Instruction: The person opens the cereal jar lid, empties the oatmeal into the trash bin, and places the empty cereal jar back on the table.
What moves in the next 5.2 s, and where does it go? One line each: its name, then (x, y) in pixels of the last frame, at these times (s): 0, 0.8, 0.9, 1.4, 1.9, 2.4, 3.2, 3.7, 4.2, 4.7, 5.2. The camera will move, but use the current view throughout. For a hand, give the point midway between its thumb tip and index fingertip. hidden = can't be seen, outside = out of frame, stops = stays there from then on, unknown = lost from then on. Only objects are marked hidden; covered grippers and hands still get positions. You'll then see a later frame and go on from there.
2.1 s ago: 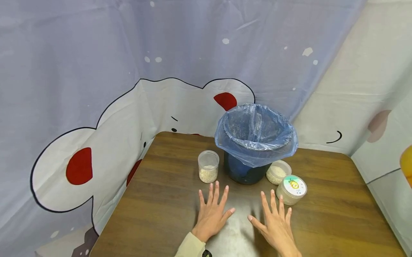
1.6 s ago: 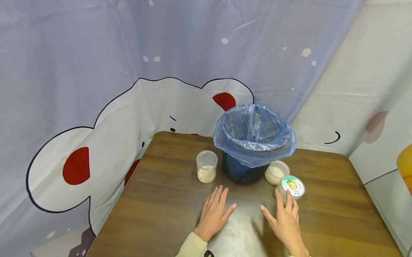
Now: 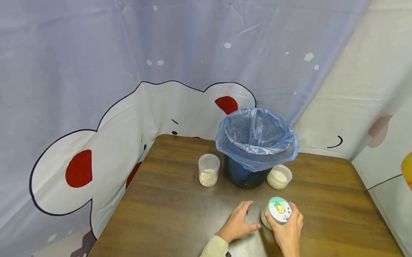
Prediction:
clear plastic cereal jar: (273, 216) (257, 219) (255, 218) (249, 215) stops
round jar lid with pineapple label: (279, 209) (262, 215) (260, 215) (257, 213) (255, 212) (257, 213) stops
right hand: (274, 206) (256, 211) (254, 210) (251, 209) (248, 208) (249, 210) (248, 207) (251, 202) (249, 205) (248, 208) (249, 204)

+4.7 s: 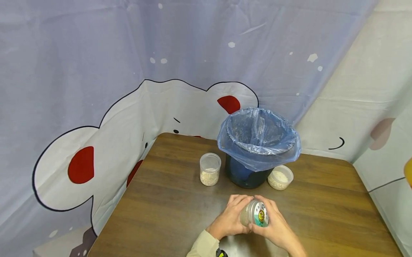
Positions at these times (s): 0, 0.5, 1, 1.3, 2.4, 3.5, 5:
clear plastic cereal jar: (248, 214) (248, 215) (248, 214) (248, 213) (246, 207) (241, 197) (236, 179)
round jar lid with pineapple label: (261, 215) (260, 213) (261, 214) (263, 214) (279, 213) (295, 213) (297, 215)
left hand: (251, 211) (249, 212) (250, 211) (250, 211) (244, 205) (239, 195) (234, 178)
right hand: (249, 208) (250, 204) (250, 207) (252, 207) (270, 205) (288, 207) (292, 201)

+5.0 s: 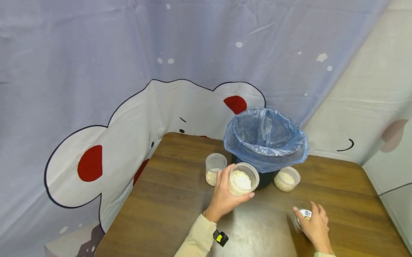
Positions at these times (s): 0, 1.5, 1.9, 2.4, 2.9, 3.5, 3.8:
clear plastic cereal jar: (243, 180) (244, 154) (244, 144) (245, 133) (248, 127) (246, 124) (247, 123)
left hand: (241, 178) (242, 153) (241, 144) (243, 133) (245, 126) (245, 125) (246, 123)
right hand: (299, 203) (293, 147) stops

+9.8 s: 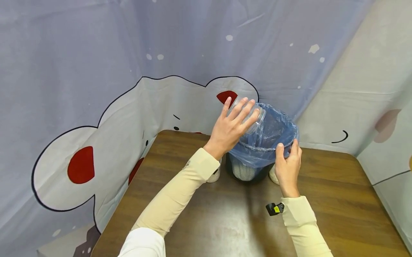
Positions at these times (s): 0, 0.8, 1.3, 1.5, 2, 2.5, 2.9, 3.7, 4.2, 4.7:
clear plastic cereal jar: (245, 115) (240, 122) (241, 119) (242, 116) (234, 120) (233, 125) (229, 140) (227, 157) (242, 188) (251, 196)
left hand: (246, 117) (243, 128) (243, 122) (242, 119) (233, 121) (229, 128) (226, 139) (226, 157) (239, 185) (247, 193)

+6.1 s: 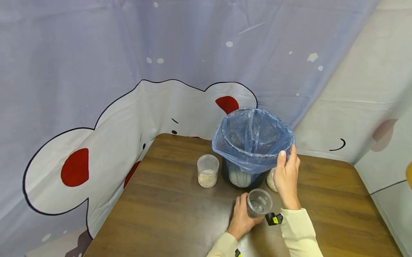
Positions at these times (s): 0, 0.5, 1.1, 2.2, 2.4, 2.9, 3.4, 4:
short plastic tub of oatmeal: (273, 181) (273, 181) (279, 180) (283, 183) (286, 188) (290, 202) (286, 217) (267, 225)
left hand: (252, 204) (246, 206) (247, 206) (248, 207) (248, 206) (249, 211) (259, 219) (260, 221)
right hand: (285, 148) (285, 166) (278, 174) (283, 177) (285, 182) (288, 197) (285, 210) (265, 218)

